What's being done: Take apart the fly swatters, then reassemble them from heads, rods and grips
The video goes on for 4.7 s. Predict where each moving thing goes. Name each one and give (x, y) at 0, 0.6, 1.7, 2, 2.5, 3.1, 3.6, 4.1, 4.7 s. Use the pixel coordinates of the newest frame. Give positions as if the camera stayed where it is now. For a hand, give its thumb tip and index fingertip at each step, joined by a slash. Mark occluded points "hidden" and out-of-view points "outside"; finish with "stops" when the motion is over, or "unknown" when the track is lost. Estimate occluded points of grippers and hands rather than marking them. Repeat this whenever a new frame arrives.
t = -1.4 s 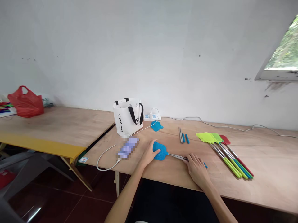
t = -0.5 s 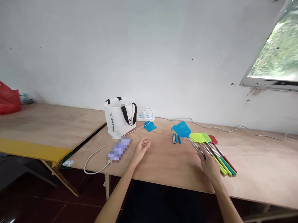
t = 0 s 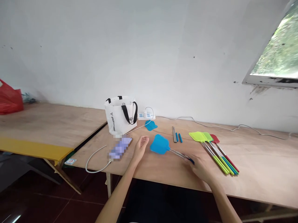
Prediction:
blue telescopic fly swatter: (174, 152) (169, 157) (180, 154) (172, 157) (169, 161) (183, 153) (184, 154) (180, 154) (172, 156)
blue telescopic fly swatter: (174, 151) (169, 157) stops
left hand: (149, 139)/(149, 138) (162, 155)/(164, 153) (158, 152)/(159, 154) (168, 156)/(168, 161) (168, 162)/(166, 162) (151, 150)/(150, 153) (152, 151)/(148, 153) (149, 149)/(145, 152) (162, 153)/(160, 158)
right hand: (187, 158)/(183, 153) (182, 163)/(171, 155) (207, 158)/(202, 156) (186, 158)/(184, 161) (175, 161)/(173, 161) (219, 159)/(215, 156) (221, 161)/(217, 157) (214, 159)/(210, 156) (192, 159)/(190, 160)

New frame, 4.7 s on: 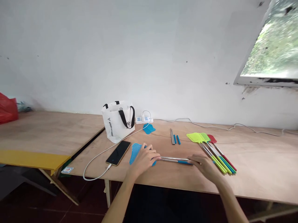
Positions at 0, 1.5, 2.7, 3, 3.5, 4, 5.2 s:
blue telescopic fly swatter: (170, 159) (176, 157) (164, 167) (163, 170) (163, 165) (164, 160) (164, 160)
blue telescopic fly swatter: (166, 160) (166, 160) (166, 160) (166, 160) (169, 153) (172, 146) (174, 153)
left hand: (160, 156)/(159, 161) (157, 157)/(156, 161) (169, 167)/(166, 170) (166, 170)/(161, 173) (163, 166)/(166, 165) (162, 153)/(164, 152) (154, 153)/(152, 157)
right hand: (190, 161)/(188, 163) (201, 160)/(199, 160) (174, 165)/(173, 171) (178, 162)/(176, 164) (184, 157)/(183, 158) (188, 155)/(183, 151) (197, 157)/(195, 155)

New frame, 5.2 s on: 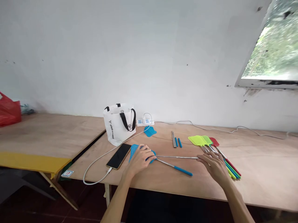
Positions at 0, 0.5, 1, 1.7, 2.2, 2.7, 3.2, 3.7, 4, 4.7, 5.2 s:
blue telescopic fly swatter: (176, 157) (179, 157) (171, 165) (173, 160) (179, 160) (172, 162) (168, 170) (172, 161) (176, 158) (170, 167) (166, 174)
left hand: (155, 156)/(153, 160) (154, 155)/(154, 158) (169, 165)/(166, 169) (159, 159)/(156, 164) (156, 157)/(154, 163) (159, 160)/(155, 165) (169, 169)/(165, 173) (155, 159)/(154, 165) (153, 158)/(151, 164) (167, 166)/(162, 172) (168, 175)/(165, 176)
right hand: (200, 160)/(197, 158) (207, 162)/(203, 159) (176, 166)/(176, 169) (192, 162)/(192, 164) (211, 161)/(207, 160) (192, 163)/(190, 168) (174, 168)/(171, 173) (189, 163)/(189, 166) (204, 162)/(201, 161) (177, 166)/(177, 173) (170, 172)/(169, 177)

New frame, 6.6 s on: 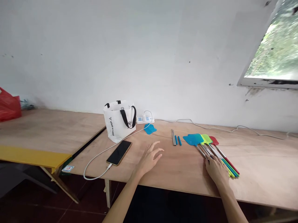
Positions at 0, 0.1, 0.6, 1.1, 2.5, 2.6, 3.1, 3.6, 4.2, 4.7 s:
blue handle grip: (176, 140) (176, 140) (176, 140) (176, 140) (161, 160) (161, 160) (171, 157) (185, 165) (177, 162) (176, 153)
blue handle grip: (180, 141) (180, 141) (180, 141) (180, 141) (162, 162) (162, 161) (171, 159) (183, 168) (176, 165) (179, 163)
silver metal rod: (173, 138) (173, 138) (173, 138) (173, 138) (172, 136) (171, 137) (176, 146) (158, 144) stops
silver metal rod: (174, 138) (174, 138) (174, 138) (174, 138) (173, 136) (172, 137) (178, 145) (159, 143) (161, 140) (161, 140)
left hand: (160, 154)/(164, 152) (160, 156)/(164, 153) (157, 159)/(161, 157) (158, 159)/(162, 157) (162, 161)/(165, 159) (162, 161)/(165, 159) (171, 160)/(174, 159) (185, 168)/(187, 165) (156, 130)/(153, 126) (152, 128)/(151, 127)
right hand: (208, 160)/(205, 155) (207, 160)/(205, 155) (206, 159)/(205, 152) (179, 149)/(176, 143) (171, 143)/(169, 139) (172, 144)/(170, 141) (185, 159)/(177, 153) (166, 149)/(163, 150) (178, 167)/(177, 165) (174, 156)/(172, 153)

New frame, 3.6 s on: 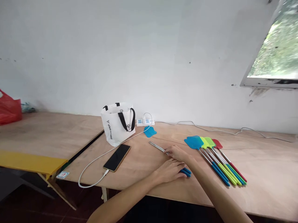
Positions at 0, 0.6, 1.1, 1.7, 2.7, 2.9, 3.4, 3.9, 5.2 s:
blue handle grip: (186, 171) (178, 167) (177, 157) (185, 162) (183, 161) stops
blue handle grip: (185, 174) (178, 171) (180, 168) (182, 165) (181, 163) (181, 165) (174, 168) (178, 165) (168, 159)
silver metal rod: (158, 148) (158, 148) (158, 148) (151, 156) (158, 165) (153, 166) (155, 170) stops
silver metal rod: (159, 147) (160, 144) (160, 144) (160, 144) (152, 162) (155, 164) (156, 164) (156, 165) (151, 166)
stack of blue swatter heads: (149, 131) (150, 130) (146, 129) (142, 135) (136, 142) stops
left hand: (187, 174)/(189, 170) (156, 132)/(153, 129) (152, 130)/(151, 129) (149, 135)/(149, 133) (160, 164)/(160, 163) (161, 164)/(163, 164) (164, 165)/(167, 166) stops
right hand: (167, 153)/(163, 154) (179, 173)/(178, 171) (174, 161)/(173, 158) (162, 158)/(159, 156) (182, 164)/(182, 164) (183, 164)/(183, 164) (178, 169)/(176, 169) (182, 166)/(178, 163) (185, 164)/(182, 158)

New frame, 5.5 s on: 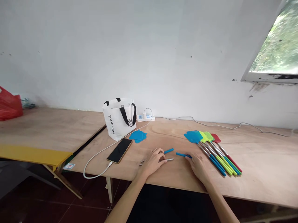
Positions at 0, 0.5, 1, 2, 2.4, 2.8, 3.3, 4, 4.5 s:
blue handle grip: (181, 154) (178, 158) (172, 163) (174, 158) (174, 158) (174, 158) (174, 158) (173, 159) (176, 159)
blue handle grip: (169, 151) (169, 151) (169, 151) (174, 154) (174, 152) (174, 152) (174, 152) (172, 156) (175, 156)
silver metal rod: (157, 162) (156, 161) (155, 162) (160, 154) (160, 156) (160, 156) (160, 156) (158, 156) (161, 157)
silver metal rod: (153, 157) (153, 157) (153, 157) (160, 151) (159, 149) (159, 149) (159, 149) (158, 152) (160, 154)
left hand: (167, 161)/(166, 162) (168, 159)/(166, 162) (169, 164)/(170, 160) (155, 155)/(157, 154) (154, 155)/(154, 149) (155, 155)/(155, 148) (154, 155)/(155, 148) (145, 140)/(144, 137) (147, 143)/(142, 132)
right hand: (187, 157)/(185, 157) (184, 160)/(180, 161) (174, 163)/(171, 163) (181, 160)/(174, 156) (181, 161)/(177, 151) (181, 160)/(180, 151) (181, 160)/(179, 151) (176, 161)/(171, 155) (178, 161)/(173, 158)

